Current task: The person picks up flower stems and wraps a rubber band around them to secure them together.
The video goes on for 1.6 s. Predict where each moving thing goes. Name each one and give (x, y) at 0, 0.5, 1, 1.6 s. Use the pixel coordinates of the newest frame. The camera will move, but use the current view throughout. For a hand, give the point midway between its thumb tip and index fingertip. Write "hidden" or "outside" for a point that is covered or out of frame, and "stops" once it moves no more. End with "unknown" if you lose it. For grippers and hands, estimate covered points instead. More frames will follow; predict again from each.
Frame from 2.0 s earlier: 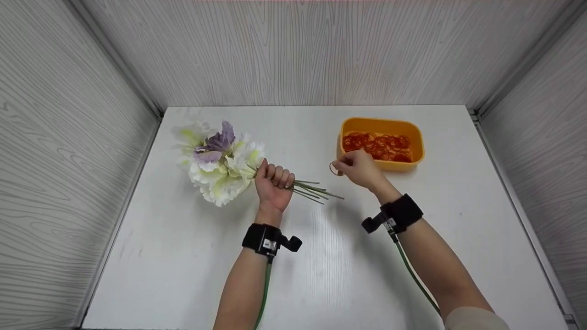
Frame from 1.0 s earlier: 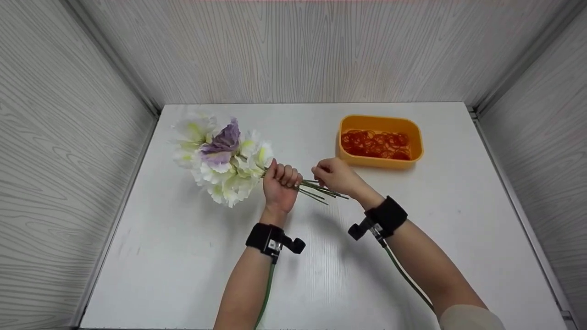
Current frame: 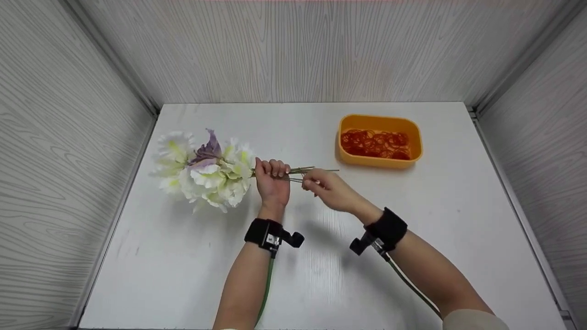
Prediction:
bunch of white and purple artificial flowers: (229, 173) (238, 170) (257, 157) (250, 169)
red rubber band: (305, 177) (303, 182) (318, 191) (319, 181)
left hand: (260, 161) (263, 161) (283, 169) (275, 177)
right hand: (300, 181) (301, 186) (323, 170) (341, 145)

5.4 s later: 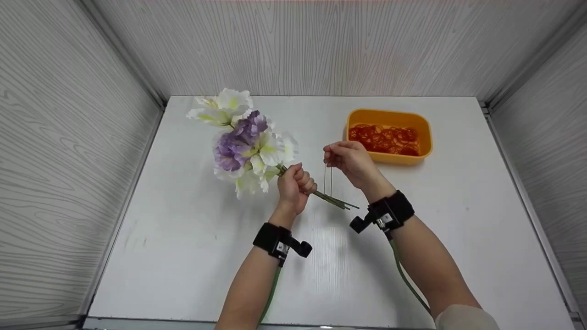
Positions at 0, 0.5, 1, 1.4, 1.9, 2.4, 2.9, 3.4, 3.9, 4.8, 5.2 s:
bunch of white and purple artificial flowers: (263, 157) (266, 160) (244, 172) (236, 178) (250, 157) (248, 152) (241, 158) (226, 177) (224, 178) stops
red rubber band: (328, 182) (329, 181) (319, 164) (317, 166) (322, 190) (326, 181) (323, 184) (318, 179) (316, 174) stops
left hand: (293, 169) (295, 172) (278, 161) (270, 158) (280, 163) (281, 164) (275, 165) (262, 167) (261, 164) stops
right hand: (322, 146) (322, 144) (321, 153) (320, 171) (325, 169) (332, 159) (336, 163) (331, 171) (330, 171) (326, 174) (314, 186)

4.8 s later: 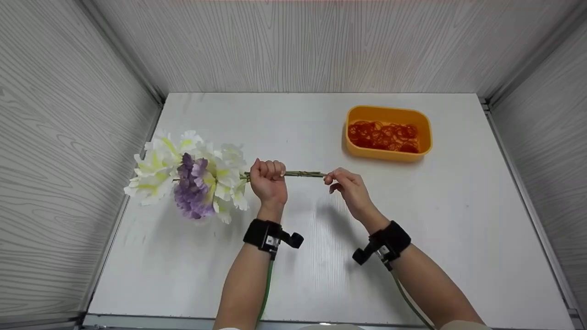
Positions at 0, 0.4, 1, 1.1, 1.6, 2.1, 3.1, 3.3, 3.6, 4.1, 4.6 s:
bunch of white and purple artificial flowers: (220, 177) (219, 175) (235, 173) (239, 168) (244, 177) (231, 182) (230, 179) (231, 180) (232, 179) (245, 165) (237, 162)
red rubber band: (313, 174) (312, 175) (313, 179) (310, 181) (316, 179) (317, 173) (315, 176) (316, 173) (316, 176) (317, 184) (320, 187)
left hand: (256, 163) (257, 161) (275, 164) (278, 165) (282, 166) (267, 165) (269, 164) (269, 163) (266, 161) (274, 163) (272, 165)
right hand: (326, 172) (313, 184) (305, 179) (307, 176) (318, 166) (309, 178) (316, 175) (308, 180) (307, 186) (319, 176) (326, 176)

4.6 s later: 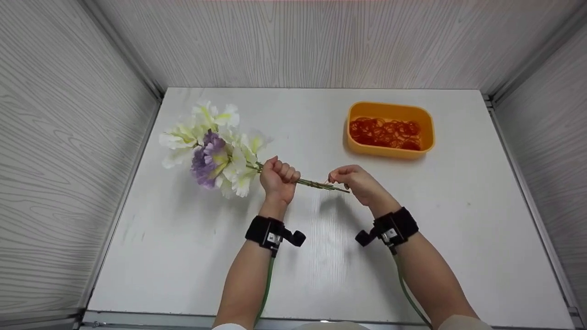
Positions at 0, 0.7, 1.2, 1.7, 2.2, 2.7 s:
bunch of white and purple artificial flowers: (237, 159) (234, 168) (249, 166) (242, 175) (240, 177) (238, 170)
left hand: (272, 162) (273, 164) (287, 168) (278, 168) (272, 166) (269, 159)

